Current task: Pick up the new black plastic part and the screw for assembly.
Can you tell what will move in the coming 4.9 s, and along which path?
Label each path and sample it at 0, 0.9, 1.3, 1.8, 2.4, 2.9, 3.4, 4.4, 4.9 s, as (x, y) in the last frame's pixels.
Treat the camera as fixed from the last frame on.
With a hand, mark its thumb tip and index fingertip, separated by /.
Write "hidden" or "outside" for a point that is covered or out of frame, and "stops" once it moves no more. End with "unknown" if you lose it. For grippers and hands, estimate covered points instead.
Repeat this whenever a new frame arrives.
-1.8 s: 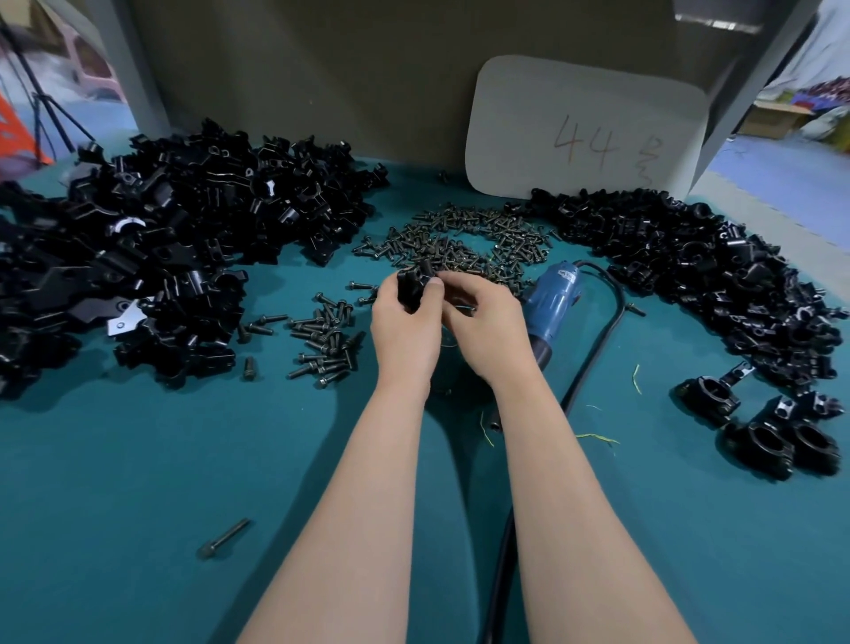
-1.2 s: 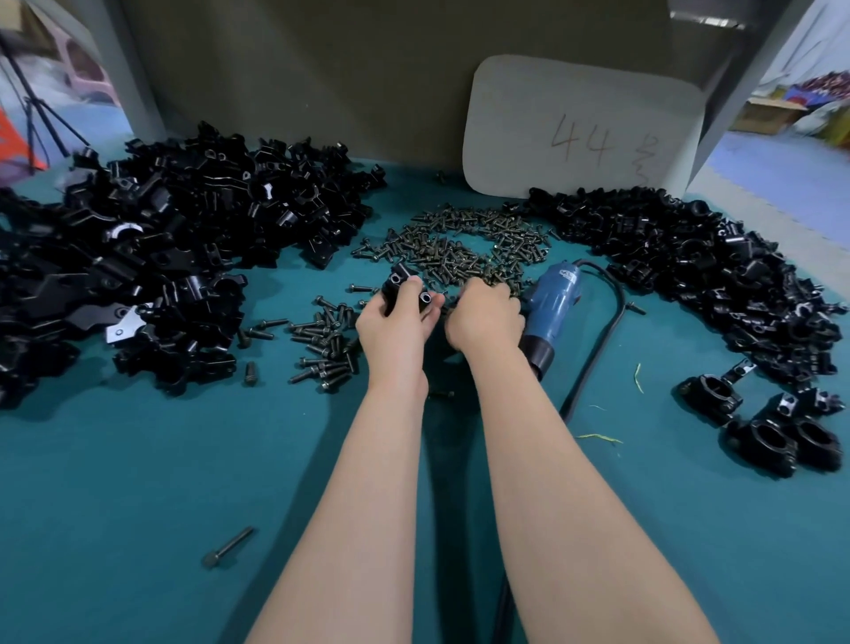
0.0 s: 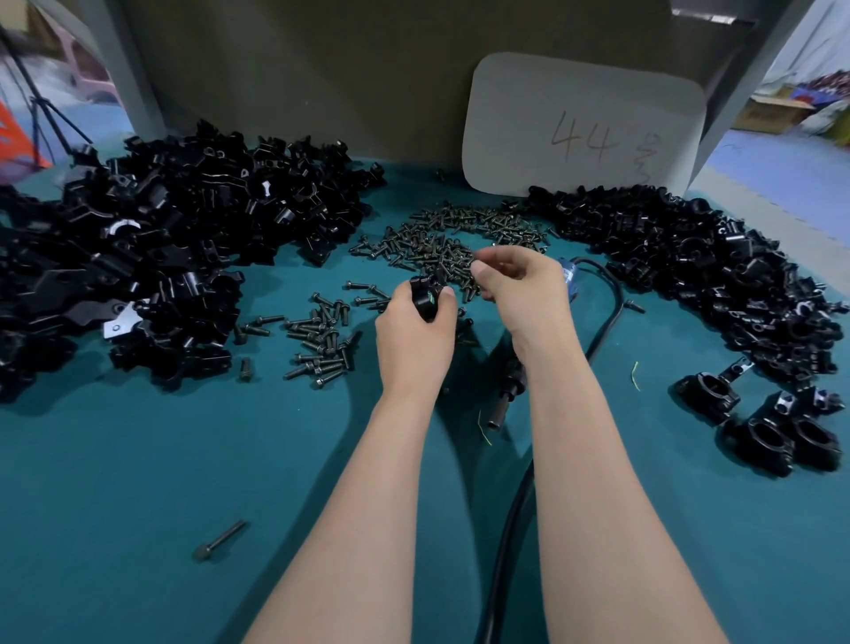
black ring clamp assembly: (426, 296) (425, 300) (428, 297) (425, 296) (405, 284) (399, 280) (403, 280) stops
small dark screw: (474, 262) (430, 280) (433, 276) (431, 277) hidden hidden hidden hidden hidden
small dark screw: hidden hidden hidden hidden hidden (460, 307) (440, 268) (433, 278) (436, 283)
left hand: (445, 282)/(440, 295) (444, 280)/(435, 307) (439, 285)/(422, 313) (437, 283)/(420, 315) (398, 268)/(410, 276) (400, 266)/(411, 268) (404, 267)/(412, 274) (415, 266)/(421, 270) (421, 272)/(423, 270)
right hand: (477, 264)/(472, 257) (434, 269)/(434, 271) (436, 259)/(441, 276) (433, 263)/(442, 274) (460, 321)/(453, 296) (469, 308)/(458, 304) (442, 269)/(440, 264) (430, 270)/(436, 299) (438, 280)/(432, 290)

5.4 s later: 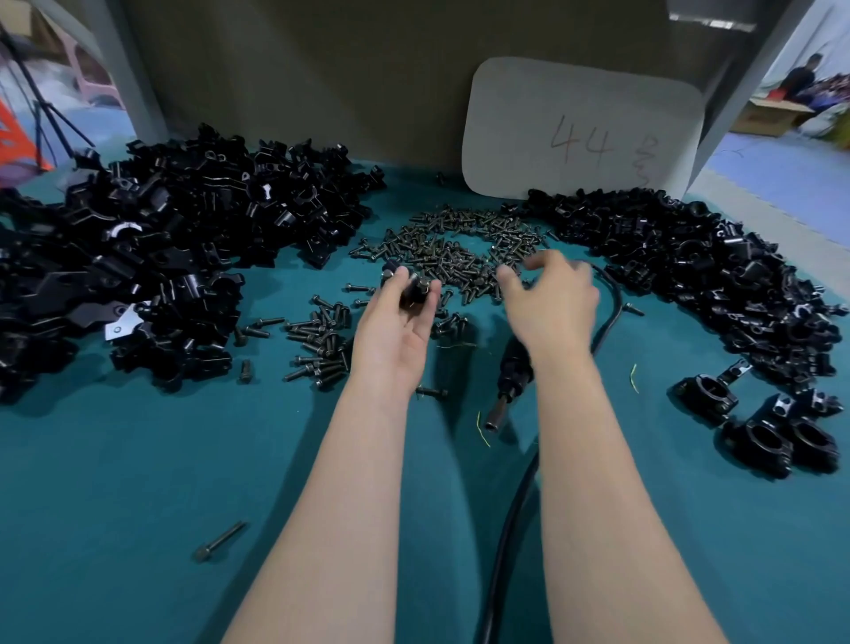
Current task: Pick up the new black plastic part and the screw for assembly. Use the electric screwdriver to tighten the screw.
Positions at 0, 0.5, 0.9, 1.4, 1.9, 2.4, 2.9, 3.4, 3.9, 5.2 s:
blue electric screwdriver: (518, 356) (558, 294) (565, 295) (566, 294) (565, 290) (560, 290) (556, 290) (578, 271) (592, 258) (595, 263)
black ring clamp assembly: (409, 288) (391, 274) (391, 291) (388, 297) (388, 298) (386, 298) (385, 298) (388, 309) (399, 312) (376, 291)
left hand: (410, 270)/(417, 277) (410, 263)/(410, 265) (405, 288)/(373, 263) (401, 295)/(386, 309) (397, 300)/(383, 306) (393, 302)/(378, 307) (393, 302)/(376, 305) (406, 310)/(385, 315) (420, 313)/(397, 320) (386, 276)/(390, 288)
right hand: (502, 258)/(524, 262) (548, 279)/(559, 279) (615, 246)/(587, 255) (613, 257)/(588, 267) (603, 261)/(580, 272) (598, 261)/(573, 271) (592, 261)/(569, 273) (606, 241)/(574, 238) (637, 227)/(604, 213) (637, 235)/(604, 227)

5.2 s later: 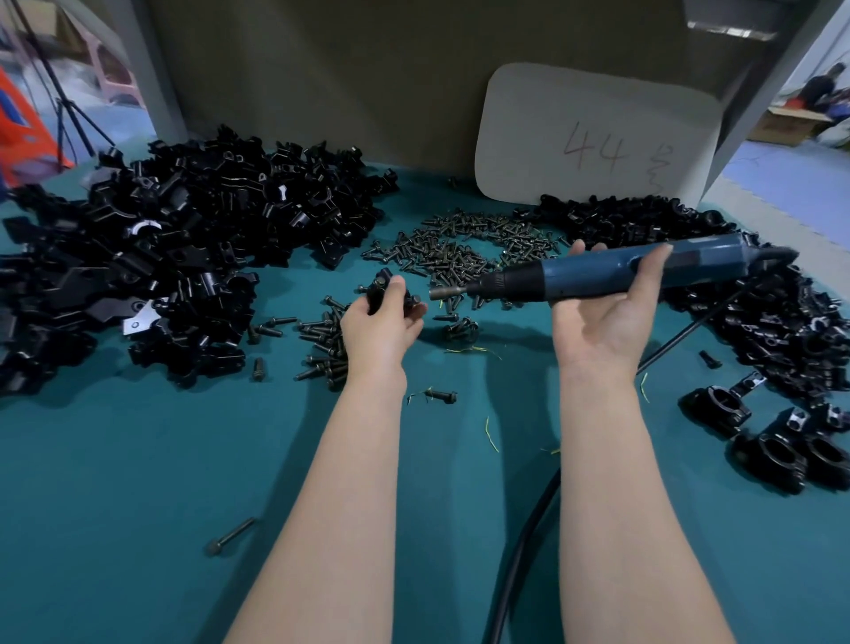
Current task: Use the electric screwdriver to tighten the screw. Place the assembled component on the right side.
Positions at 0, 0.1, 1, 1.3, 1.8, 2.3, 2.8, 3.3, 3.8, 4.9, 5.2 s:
blue electric screwdriver: (608, 271) (608, 269) (585, 250) (589, 220) (581, 227) (578, 230) (579, 230) (602, 226) (628, 267) (579, 337) (579, 337)
black ring clamp assembly: (388, 293) (385, 292) (367, 293) (370, 294) (367, 294) (364, 292) (366, 291) (391, 297) (409, 288) (702, 395) (717, 398)
left hand: (399, 279)/(403, 291) (398, 281)/(400, 292) (379, 276)/(382, 283) (381, 276)/(388, 284) (378, 275)/(384, 284) (374, 274)/(381, 282) (375, 272)/(383, 281) (404, 280)/(409, 291) (431, 288)/(416, 252) (669, 400)/(689, 395) (702, 387)/(715, 373)
right hand: (652, 244)/(618, 236) (654, 242)/(616, 234) (615, 223)/(598, 223) (595, 202)/(600, 194) (580, 201)/(595, 198) (574, 204)/(591, 205) (575, 203)/(592, 208) (616, 193)/(583, 180) (620, 227)/(658, 234) (739, 383)/(732, 364) (770, 332)/(754, 316)

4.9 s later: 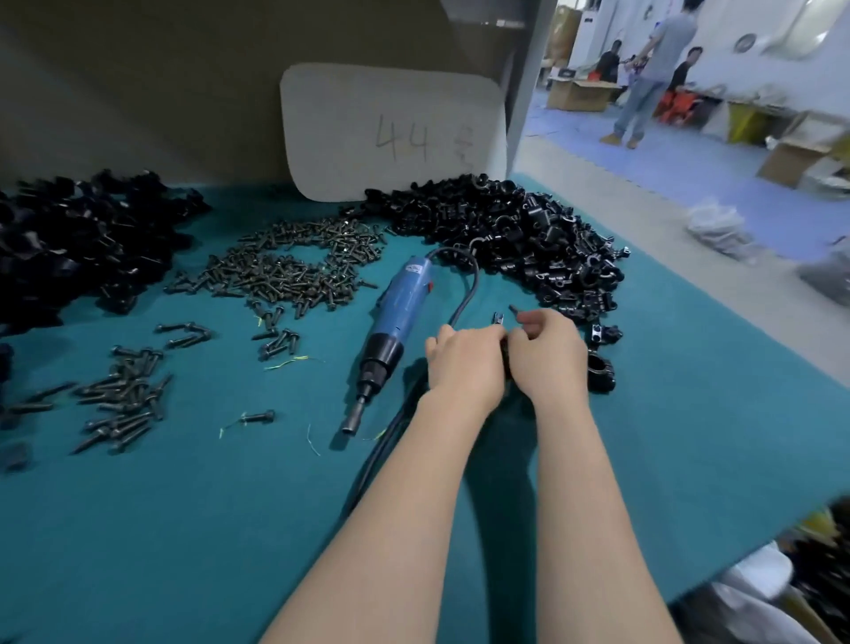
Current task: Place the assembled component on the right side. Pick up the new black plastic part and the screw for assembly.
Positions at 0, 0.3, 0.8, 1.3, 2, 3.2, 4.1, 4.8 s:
black ring clamp assembly: (503, 345) (514, 344) (533, 342) stops
black plastic clamp bracket: hidden hidden hidden outside (374, 256) (408, 239) (243, 316) (249, 315)
black plastic half clamp: hidden hidden hidden hidden hidden (484, 251) (253, 299) (258, 301)
left hand: (478, 357)/(496, 348) (501, 338)/(512, 323) (35, 314)/(17, 290) outside (364, 238)/(371, 239) (415, 234)/(421, 229) (262, 317)/(253, 303) (262, 318)/(239, 290)
right hand: (523, 327)/(520, 312) (530, 280)/(519, 269) (110, 321)/(118, 305) outside (447, 262)/(447, 233) (478, 255)/(500, 260) (248, 306)/(247, 284) (242, 315)/(254, 289)

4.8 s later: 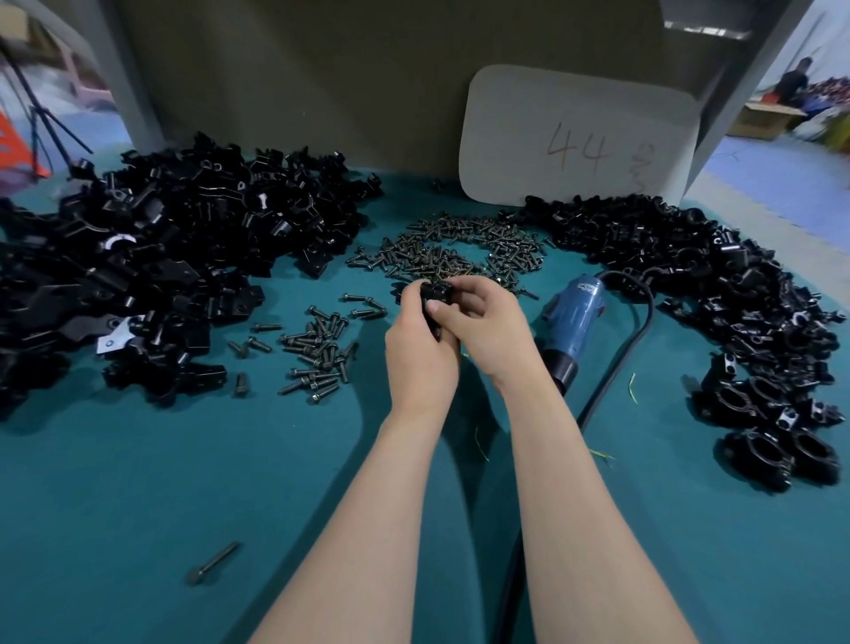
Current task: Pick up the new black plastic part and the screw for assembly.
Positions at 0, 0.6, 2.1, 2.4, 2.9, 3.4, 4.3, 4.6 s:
black plastic clamp bracket: (429, 303) (416, 299) (437, 303) (423, 296) (422, 293) (425, 296) (396, 291) (380, 284)
black plastic half clamp: (442, 292) (458, 306) (485, 289) (460, 281) (487, 269) (446, 291) (406, 280) (396, 292)
left hand: (442, 309)/(424, 277) (415, 281)/(412, 294) (478, 320)/(446, 266) (441, 294)/(433, 276) (465, 285)/(438, 274) (446, 311)/(440, 275) (418, 284)/(418, 283) (394, 279)/(391, 282)
right hand: (427, 303)/(439, 279) (455, 281)/(451, 282) (472, 280)/(471, 252) (452, 299)/(450, 258) (467, 263)/(487, 262) (433, 297)/(449, 285) (476, 274)/(468, 276) (441, 299)/(444, 280)

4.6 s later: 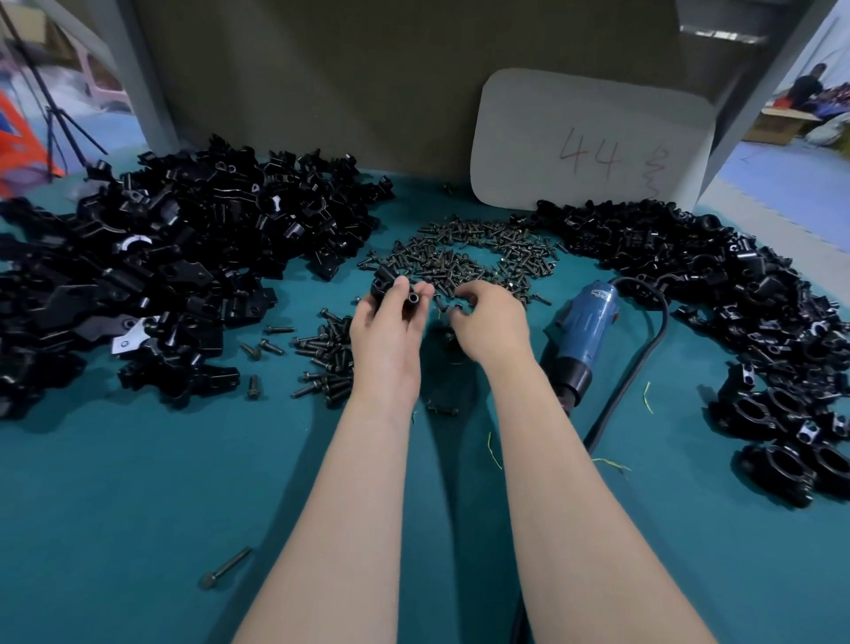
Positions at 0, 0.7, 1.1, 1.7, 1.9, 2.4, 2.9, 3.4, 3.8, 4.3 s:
black plastic clamp bracket: (393, 288) (406, 299) (429, 309) (434, 312) (435, 310) (426, 307) (410, 294) (410, 292) (416, 291) (404, 296)
black plastic half clamp: (409, 296) (415, 287) (441, 301) (444, 308) (447, 306) (437, 306) (422, 301) (423, 298) (432, 299) (415, 290)
small dark screw: hidden (472, 284) (456, 288) (447, 289) (451, 288) (440, 290) hidden hidden hidden hidden
small dark screw: hidden hidden hidden hidden hidden hidden (474, 329) (460, 290) (445, 300) (440, 299)
left hand: (407, 283)/(404, 286) (428, 288)/(431, 299) (453, 296)/(440, 305) (457, 301)/(439, 307) (458, 300)/(439, 309) (440, 295)/(420, 305) (420, 283)/(418, 284) (420, 281)/(426, 284) (433, 286)/(431, 283) (425, 281)/(426, 286)
right hand: (453, 303)/(456, 284) (470, 282)/(469, 286) (459, 288)/(458, 284) (454, 290)/(441, 287) (454, 280)/(452, 281) (442, 282)/(445, 286) (487, 340)/(468, 319) (459, 290)/(469, 285) (444, 302)/(450, 297) (443, 295)/(435, 299)

